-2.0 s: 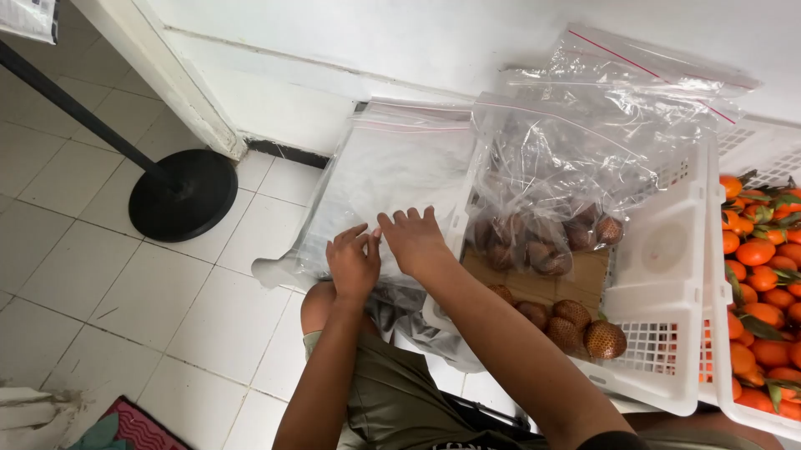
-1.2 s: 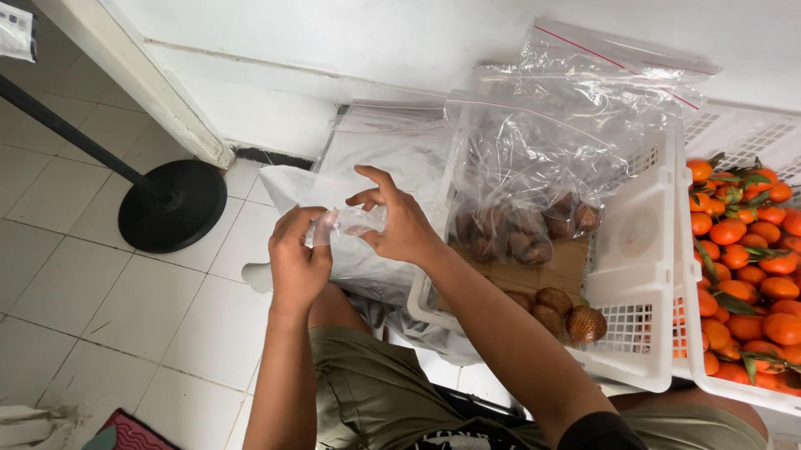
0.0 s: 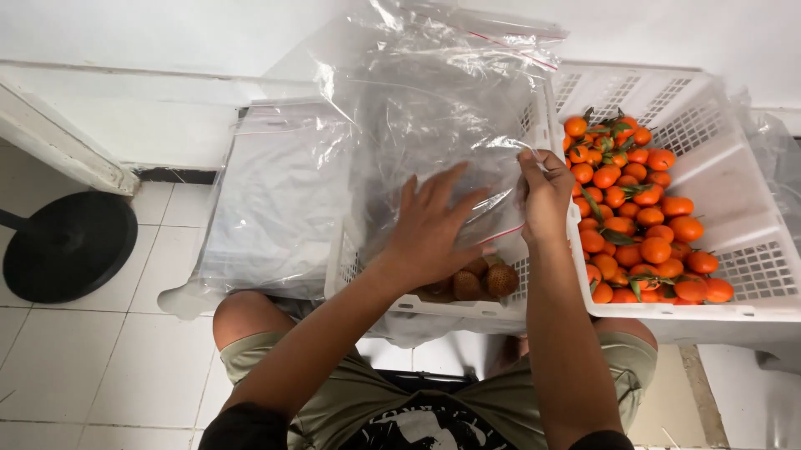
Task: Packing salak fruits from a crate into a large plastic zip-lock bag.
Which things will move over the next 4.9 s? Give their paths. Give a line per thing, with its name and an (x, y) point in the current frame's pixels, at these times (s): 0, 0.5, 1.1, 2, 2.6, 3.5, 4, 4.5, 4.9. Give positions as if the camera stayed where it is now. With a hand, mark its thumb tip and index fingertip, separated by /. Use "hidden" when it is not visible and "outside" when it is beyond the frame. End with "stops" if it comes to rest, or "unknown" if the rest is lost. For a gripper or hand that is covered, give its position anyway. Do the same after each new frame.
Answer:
large clear zip-lock bag with red seal: (419, 150) (438, 143) (445, 161) (427, 171) (434, 173) (447, 177) (457, 174) (445, 156) (455, 153)
left hand: (481, 248)/(484, 193) (451, 198)/(453, 218) (460, 228)/(461, 230) (464, 205)/(450, 221) (445, 196)/(456, 202) (443, 195)/(438, 202) (429, 206)/(430, 194) (399, 174)/(399, 179) (389, 178)/(387, 181)
right hand: (528, 154)/(520, 162) (549, 169)/(522, 144) (527, 167)/(525, 142) (445, 214)/(429, 178) (445, 200)/(436, 199) (475, 189)/(515, 145) (550, 168)/(555, 153) (483, 183)/(496, 188) (544, 159)/(544, 164)

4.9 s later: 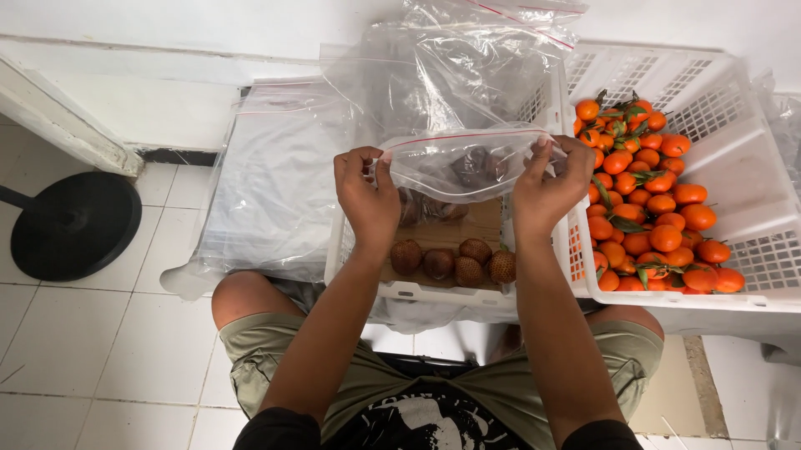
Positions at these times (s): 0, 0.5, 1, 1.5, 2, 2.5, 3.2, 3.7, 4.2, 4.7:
large clear zip-lock bag with red seal: (453, 131) (450, 132) (446, 136) (455, 145) (441, 153) (441, 155) (440, 154) (440, 155) (442, 148) (446, 151)
left hand: (383, 157)/(381, 161) (375, 153)/(383, 150) (359, 150)/(366, 152) (373, 165)/(375, 178) (373, 155)/(371, 176) (366, 155)/(362, 181) (368, 151)/(375, 162) (374, 154)/(377, 174) (372, 147)/(377, 160) (383, 147)/(389, 176)
right hand: (546, 138)/(546, 143) (552, 144)/(548, 146) (533, 144)/(528, 155) (547, 157)/(537, 155) (503, 175)/(494, 161) (528, 176)/(526, 174) (502, 186)/(500, 189) (509, 166)/(504, 166) (517, 145)/(515, 135) (521, 139)/(511, 165)

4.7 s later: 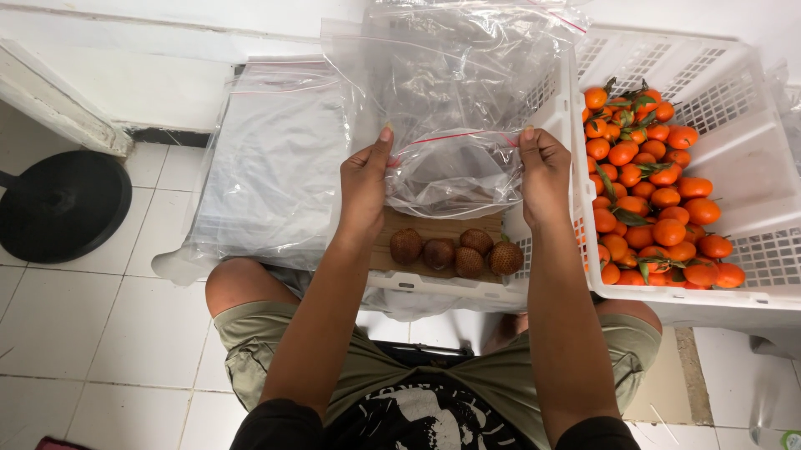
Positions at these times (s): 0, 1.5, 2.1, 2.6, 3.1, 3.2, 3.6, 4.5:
left hand: (385, 132)/(391, 163) (360, 136)/(365, 134) (375, 138)/(377, 137) (376, 140)/(379, 139) (376, 141)/(380, 141) (376, 143)/(380, 142) (377, 145)/(381, 144) (380, 144)/(384, 149)

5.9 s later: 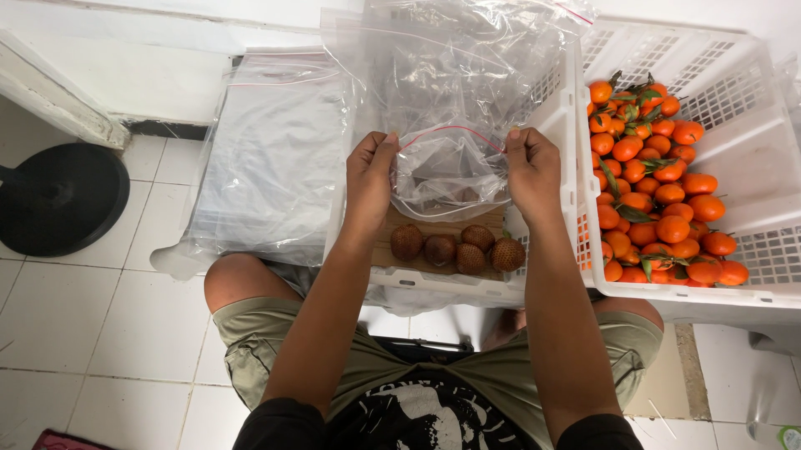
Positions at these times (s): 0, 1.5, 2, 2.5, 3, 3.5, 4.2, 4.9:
large clear zip-lock bag with red seal: (451, 138) (440, 134) (452, 115) (455, 113) (458, 132) (450, 125) (469, 125) (464, 125)
left hand: (391, 140)/(398, 156) (335, 120)/(353, 140) (413, 156)/(378, 129) (386, 150)/(396, 139) (389, 154)/(391, 146) (384, 151)/(369, 136) (401, 180)/(420, 150) (403, 172)/(406, 153)
right hand: (518, 126)/(504, 153) (492, 159)/(516, 150) (528, 135)/(539, 140) (539, 131)/(535, 124) (520, 162)/(517, 142) (512, 160)/(505, 151) (551, 141)/(566, 145) (547, 140)/(554, 141)

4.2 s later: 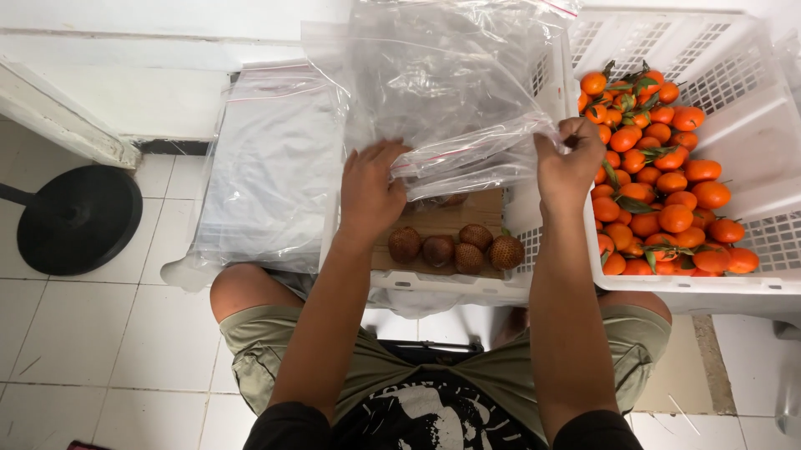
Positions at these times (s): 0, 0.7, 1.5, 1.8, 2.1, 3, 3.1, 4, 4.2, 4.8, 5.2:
large clear zip-lock bag with red seal: (457, 125) (452, 126) (468, 157) (462, 182) (463, 191) (431, 189) (432, 193) (441, 169) stops
left hand: (392, 184)/(409, 152) (393, 175)/(393, 157) (376, 215)/(411, 142) (391, 230)/(448, 160) (396, 192)/(422, 161) (411, 238)/(430, 161) (417, 227)/(427, 159) (417, 197)/(419, 163) (432, 197)/(426, 172) (439, 208)/(435, 199) (427, 234)/(431, 229)
right hand: (542, 136)/(556, 139) (539, 135)/(545, 135) (532, 149)/(560, 131) (476, 197)/(491, 154) (503, 235)/(482, 163) (429, 228)/(431, 208) (440, 225)/(438, 180) (449, 173)/(442, 132) (458, 147)/(450, 129) (446, 214)/(444, 202) (436, 265)/(443, 236)

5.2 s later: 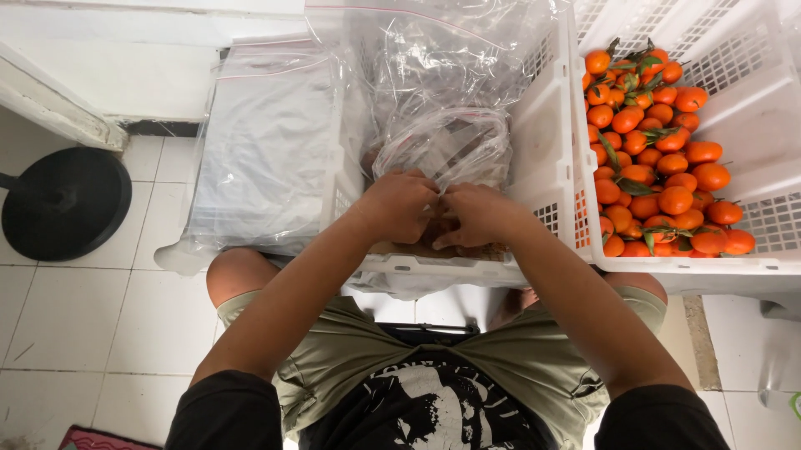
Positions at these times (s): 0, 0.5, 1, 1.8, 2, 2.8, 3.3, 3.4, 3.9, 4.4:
large clear zip-lock bag with red seal: (444, 153) (443, 152) (440, 153) (446, 167) (444, 169) (442, 166) (442, 169) (440, 169) (427, 167) (430, 180)
brown salak fruit: (468, 246) (466, 243) (460, 238) (443, 157) (447, 165) (442, 176) (442, 176) (442, 176) hidden hidden
brown salak fruit: (506, 236) (506, 236) (506, 236) (506, 236) (506, 236) (506, 236) (498, 238) (497, 242) (469, 196) (442, 166)
left hand: (427, 218)/(431, 212) (424, 210)/(433, 206) (415, 206)/(427, 208) (415, 199)/(413, 168) (413, 204)/(404, 163) (445, 205)/(449, 195) (436, 226)/(441, 209) (438, 223)/(440, 207) (443, 214)/(455, 179) (444, 189)/(434, 150)
right hand: (437, 248)/(443, 219) (438, 257)/(434, 198) (437, 257)/(429, 216) (437, 180)/(449, 138) (455, 164)/(456, 151) (472, 228)/(484, 207) (472, 234)/(480, 222) (468, 235)/(479, 220) (467, 170)/(472, 173) (458, 157)/(458, 151)

